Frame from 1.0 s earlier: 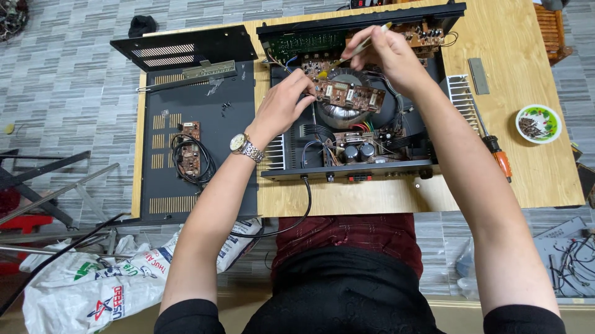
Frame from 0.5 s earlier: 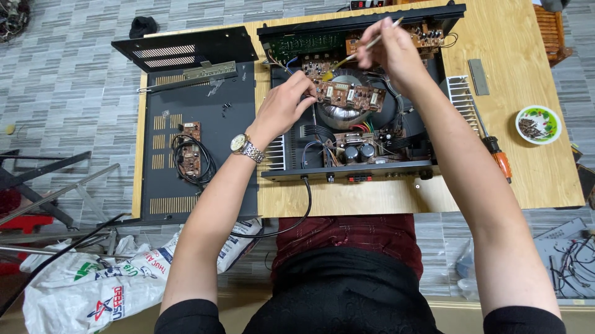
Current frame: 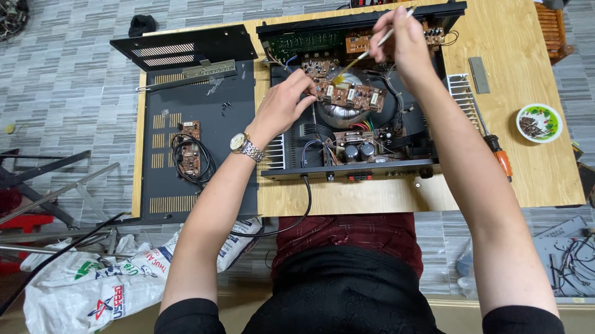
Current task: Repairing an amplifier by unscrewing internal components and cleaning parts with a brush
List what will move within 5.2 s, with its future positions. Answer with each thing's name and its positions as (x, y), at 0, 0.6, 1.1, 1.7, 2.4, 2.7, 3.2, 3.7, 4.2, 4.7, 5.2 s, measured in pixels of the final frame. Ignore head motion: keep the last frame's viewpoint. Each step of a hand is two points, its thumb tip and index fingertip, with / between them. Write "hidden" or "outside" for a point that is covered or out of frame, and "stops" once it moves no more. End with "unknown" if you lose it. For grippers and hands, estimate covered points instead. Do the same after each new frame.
white-handled brush with yellow bristles: (374, 45) (366, 46) (358, 52) (363, 49) (365, 48) (367, 50) (370, 46) (366, 48) (378, 38) (371, 45) (360, 51)
right hand: (396, 9)/(374, 29) (388, 16)/(366, 34) (377, 25)/(356, 41) (385, 17)/(365, 35) (389, 17)/(368, 32) (390, 16)/(372, 33) (395, 11)/(377, 27) (390, 14)/(373, 30) (405, 8)/(387, 23) (394, 14)/(377, 30) (379, 24)/(365, 39)

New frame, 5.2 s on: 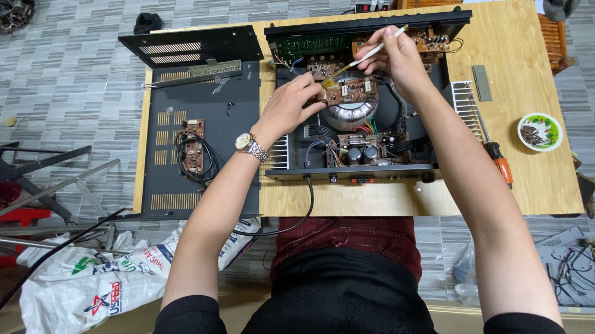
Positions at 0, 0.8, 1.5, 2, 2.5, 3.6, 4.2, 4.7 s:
white-handled brush with yellow bristles: (366, 56) (397, 47) (394, 51) (399, 49) (404, 49) (413, 44) (385, 56) (389, 51)
right hand: (385, 29)/(371, 43) (429, 14)/(407, 28) (425, 15)/(404, 30) (432, 15)/(410, 27) (439, 16)/(415, 27) (452, 11)/(428, 19) (407, 20)/(388, 35) (416, 18)/(398, 31)

